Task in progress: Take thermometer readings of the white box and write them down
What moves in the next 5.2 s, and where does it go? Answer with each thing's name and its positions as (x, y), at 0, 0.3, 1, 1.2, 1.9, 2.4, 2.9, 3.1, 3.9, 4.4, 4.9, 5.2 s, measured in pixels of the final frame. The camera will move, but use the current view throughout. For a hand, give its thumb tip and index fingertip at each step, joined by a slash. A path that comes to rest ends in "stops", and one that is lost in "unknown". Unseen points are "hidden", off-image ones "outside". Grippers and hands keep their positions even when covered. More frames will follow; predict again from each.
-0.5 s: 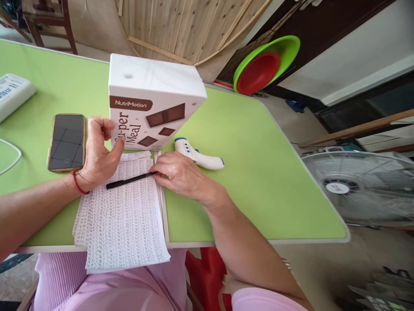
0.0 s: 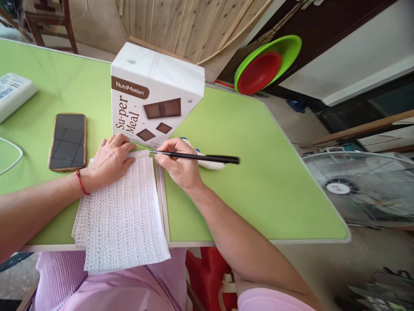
black pen: (195, 157) (179, 158) (173, 161) (174, 161) (174, 161) (175, 161) (175, 160) (179, 159) (178, 159) (176, 160) (150, 182) (134, 179)
left hand: (131, 155)/(134, 151) (132, 157)/(136, 155) (132, 158)/(138, 155) (132, 158)/(138, 156) (132, 158)/(137, 154) (132, 157)/(137, 154) (132, 158)/(137, 154) (132, 157)/(137, 153) (132, 157)/(138, 155) (132, 157)/(138, 154) (129, 155)/(136, 150) (115, 143)/(118, 127)
right hand: (156, 155)/(159, 154) (149, 156)/(153, 158) (145, 156)/(148, 159) (146, 157)/(149, 160) (147, 157)/(149, 160) (148, 156)/(150, 159) (148, 156)/(151, 159) (151, 155)/(153, 159) (150, 155)/(153, 158) (149, 156)/(152, 158) (161, 160)/(154, 165) (175, 162)/(165, 164)

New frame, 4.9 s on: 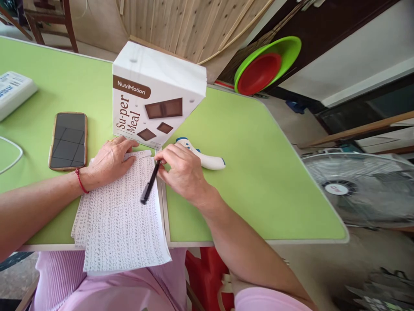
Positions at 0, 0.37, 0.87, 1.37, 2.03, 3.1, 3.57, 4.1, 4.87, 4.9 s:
white Super Meal box: (157, 95) (157, 95) (157, 96) (154, 101) (150, 98) (150, 98) (147, 93) (149, 94) stops
white and blue infrared thermometer: (199, 156) (199, 156) (199, 156) (199, 156) (193, 160) (166, 157) (167, 153) (165, 154) (172, 152) (175, 153)
black pen: (151, 181) (135, 178) stops
left hand: (130, 154)/(137, 150) (116, 142)/(119, 126) (127, 138)/(127, 119) (130, 137)/(116, 116) (132, 134)/(119, 114) (133, 135)/(120, 116) (137, 138)/(125, 115) (135, 141)/(124, 116) (126, 145)/(117, 114) (126, 145)/(117, 115)
right hand: (162, 159)/(155, 165) (176, 162)/(166, 164) (168, 152)/(170, 121) (173, 154)/(178, 115) (194, 176)/(186, 168) (155, 172)/(161, 168) (154, 167)/(159, 163) (154, 167)/(158, 163) (177, 167)/(168, 150) (181, 168)/(171, 150)

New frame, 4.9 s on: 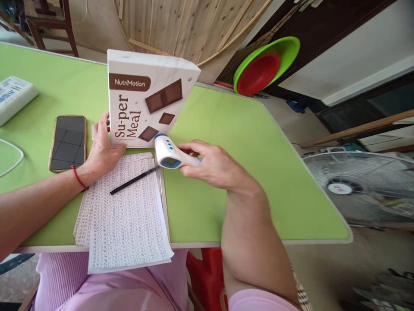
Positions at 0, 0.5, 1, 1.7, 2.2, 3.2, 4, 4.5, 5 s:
white Super Meal box: (149, 98) (152, 102) (155, 104) (156, 94) stops
white and blue infrared thermometer: (173, 155) (189, 151) (195, 154) stops
black pen: (135, 180) (135, 180) (134, 180) (184, 156) (173, 162) (173, 163) (175, 163) (177, 161) (179, 162)
left hand: (125, 147)/(116, 117) (118, 143)/(110, 124) (126, 142)/(114, 143) (132, 157)/(136, 156) stops
right hand: (180, 169)/(170, 152) (194, 162)/(188, 156) (155, 168)/(149, 168) (150, 158)/(153, 158) (144, 159)/(147, 161) (145, 160)/(149, 162) (147, 158)/(151, 161) (150, 157)/(152, 159) (151, 158)/(153, 160)

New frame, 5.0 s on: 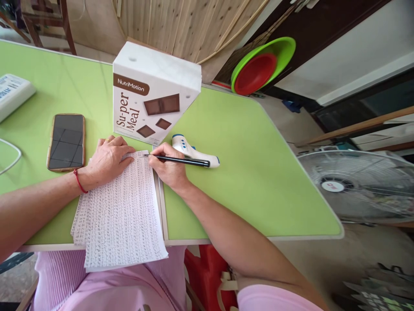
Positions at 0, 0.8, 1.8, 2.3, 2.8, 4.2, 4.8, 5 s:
white Super Meal box: (155, 93) (155, 93) (153, 93) (154, 97) (146, 100) (140, 93) stops
white and blue infrared thermometer: (193, 152) (193, 152) (193, 152) (193, 152) (185, 150) (159, 150) stops
black pen: (177, 160) (182, 160) (127, 182) stops
left hand: (130, 156)/(135, 154) (131, 156)/(135, 155) (119, 142)/(112, 108) (127, 136)/(122, 108) (128, 137)/(116, 103) (123, 140)/(109, 107) stops
right hand: (150, 156)/(152, 159) (153, 154)/(154, 157) (156, 154)/(181, 114) (157, 156)/(186, 112) (185, 160)/(181, 140) (150, 160)/(153, 158) stops

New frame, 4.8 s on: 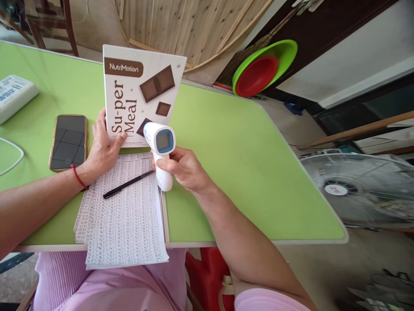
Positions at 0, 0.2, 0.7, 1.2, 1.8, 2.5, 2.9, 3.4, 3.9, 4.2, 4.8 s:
white Super Meal box: (142, 95) (141, 94) (144, 95) (144, 95) (156, 99) stops
white and blue infrared thermometer: (162, 153) (161, 152) (159, 154) (162, 153) (191, 151) (199, 158) stops
black pen: (129, 183) (129, 183) (129, 183) (129, 183) (129, 183) (128, 185) (201, 151) (182, 154) stops
left hand: (126, 138)/(113, 109) (126, 139)/(114, 109) (127, 138)/(115, 107) (125, 137)/(116, 119) (123, 138)/(112, 117) (130, 154)/(138, 152) (130, 156)/(138, 155) (130, 157)/(142, 159) stops
right hand: (151, 162)/(155, 161) (151, 162)/(154, 161) (149, 166)/(155, 162) (155, 164)/(157, 158) (190, 162)/(190, 152) (148, 177)/(145, 179) (163, 152)/(166, 152) (154, 152)/(155, 155) stops

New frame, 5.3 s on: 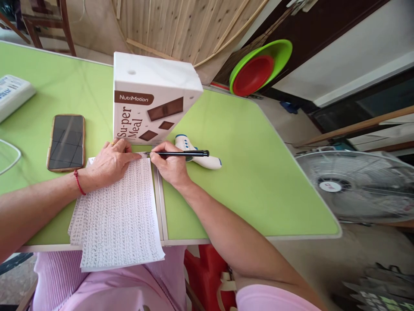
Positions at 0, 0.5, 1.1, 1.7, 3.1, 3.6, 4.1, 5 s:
white Super Meal box: (155, 98) (155, 98) (155, 98) (155, 98) (155, 98) (155, 99) (154, 100) (144, 102)
white and blue infrared thermometer: (196, 156) (196, 156) (196, 156) (196, 156) (196, 156) (196, 156) (196, 156) (189, 143)
black pen: (176, 153) (179, 153) (178, 153) (181, 151) (149, 173) (134, 174) stops
left hand: (129, 156)/(139, 159) (129, 156)/(140, 158) (129, 156)/(140, 158) (128, 156)/(140, 158) (118, 143)/(125, 129) unknown
right hand: (150, 153)/(153, 156) (153, 152)/(154, 155) (152, 152)/(154, 155) (154, 152)/(156, 153) (157, 158)/(152, 160) (168, 150)/(166, 146) (164, 152)/(171, 145) (190, 157)/(194, 149)

